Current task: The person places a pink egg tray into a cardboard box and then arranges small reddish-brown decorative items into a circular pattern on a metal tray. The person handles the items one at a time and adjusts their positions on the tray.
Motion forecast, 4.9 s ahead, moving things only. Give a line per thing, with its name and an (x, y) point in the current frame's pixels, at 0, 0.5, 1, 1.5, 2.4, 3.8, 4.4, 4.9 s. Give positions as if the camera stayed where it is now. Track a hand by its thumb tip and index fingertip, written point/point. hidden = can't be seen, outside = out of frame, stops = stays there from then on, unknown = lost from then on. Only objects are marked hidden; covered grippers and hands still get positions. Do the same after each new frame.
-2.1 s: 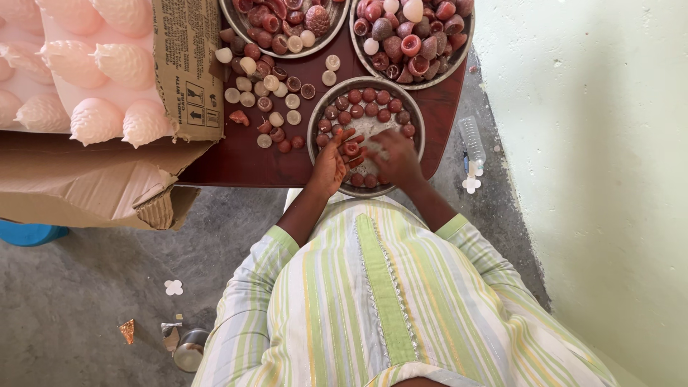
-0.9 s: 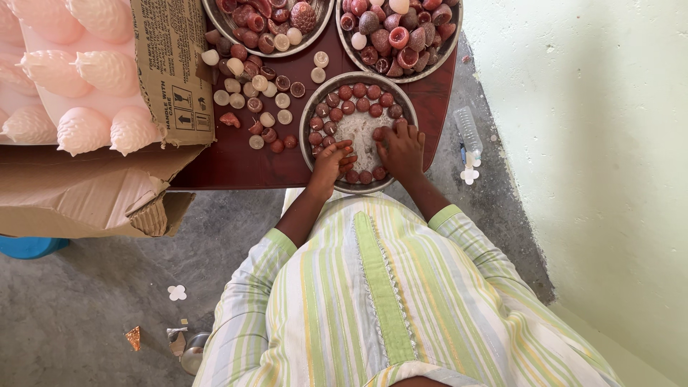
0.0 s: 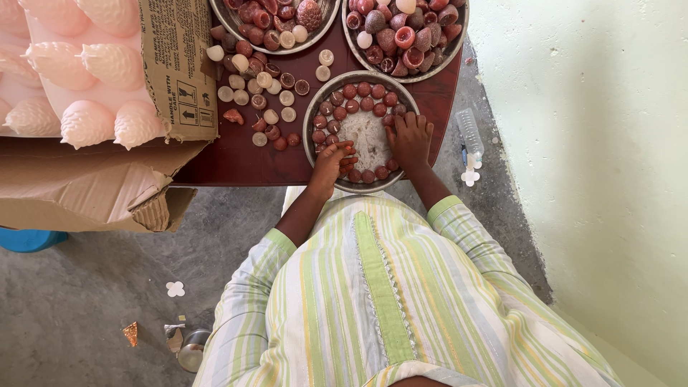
small reddish-brown dome: (388, 120) (390, 120) (390, 121) (388, 122) (389, 121) (390, 140) stops
left hand: (347, 148)/(353, 144) (346, 149)/(352, 145) (346, 149)/(352, 145) (347, 149)/(353, 146) (341, 149)/(347, 145) (284, 150)/(285, 143) (280, 157)/(275, 146) (287, 152)/(285, 145)
right hand: (387, 130)/(397, 117) (391, 130)/(396, 117) (391, 130)/(395, 118) (389, 131)/(394, 118) (386, 133)/(392, 117) (367, 153)/(371, 142) (309, 159)/(304, 145) (316, 137)/(323, 139)

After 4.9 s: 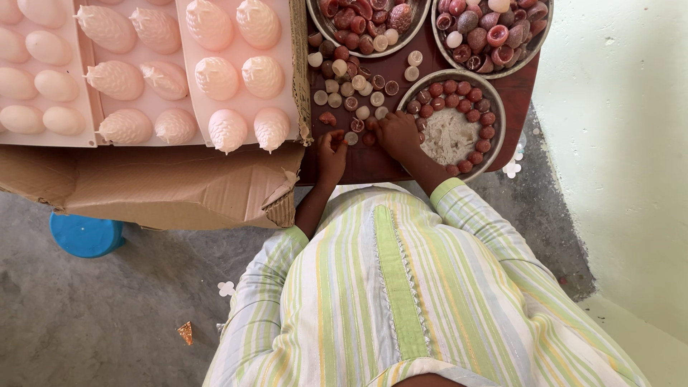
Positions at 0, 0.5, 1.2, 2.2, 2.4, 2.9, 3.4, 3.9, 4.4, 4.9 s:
small pale round cap: (391, 88) (391, 88) (391, 88) hidden hidden (374, 93) (366, 110) (363, 111) (349, 112) (349, 114)
left hand: (345, 141)/(342, 133) (351, 142)/(350, 131) (353, 118)/(353, 109) (360, 105)/(359, 107) (360, 107)/(359, 109) (361, 106)/(360, 99) (368, 102)/(369, 100) (367, 103)/(359, 98) (357, 103)/(349, 97) (357, 104)/(349, 99)
right hand: (375, 125)/(382, 127) (386, 135)/(385, 132) (382, 100)/(384, 90) (375, 89)/(363, 67) (378, 90)/(365, 72) (378, 94)/(373, 73) (372, 115)/(363, 93) (367, 115)/(368, 94) (363, 89)/(357, 57) (367, 84)/(368, 68)

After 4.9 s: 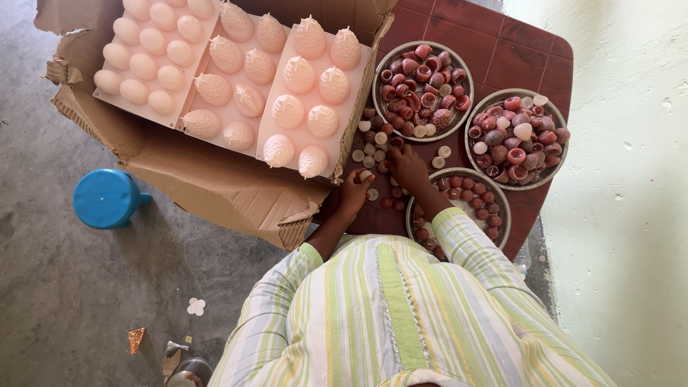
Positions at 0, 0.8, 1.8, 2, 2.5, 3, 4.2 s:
left hand: (373, 176)/(368, 171) (367, 179)/(361, 171) (367, 181)/(365, 178) (360, 173)/(370, 180) (361, 175)/(369, 184) (356, 178)/(365, 184) (373, 186)/(372, 193)
right hand: (387, 165)/(391, 153) (389, 171)/(389, 159) (382, 182)/(379, 170) (376, 186)/(380, 167) (394, 158)/(396, 142) (388, 147)/(378, 125) (408, 176)/(405, 165)

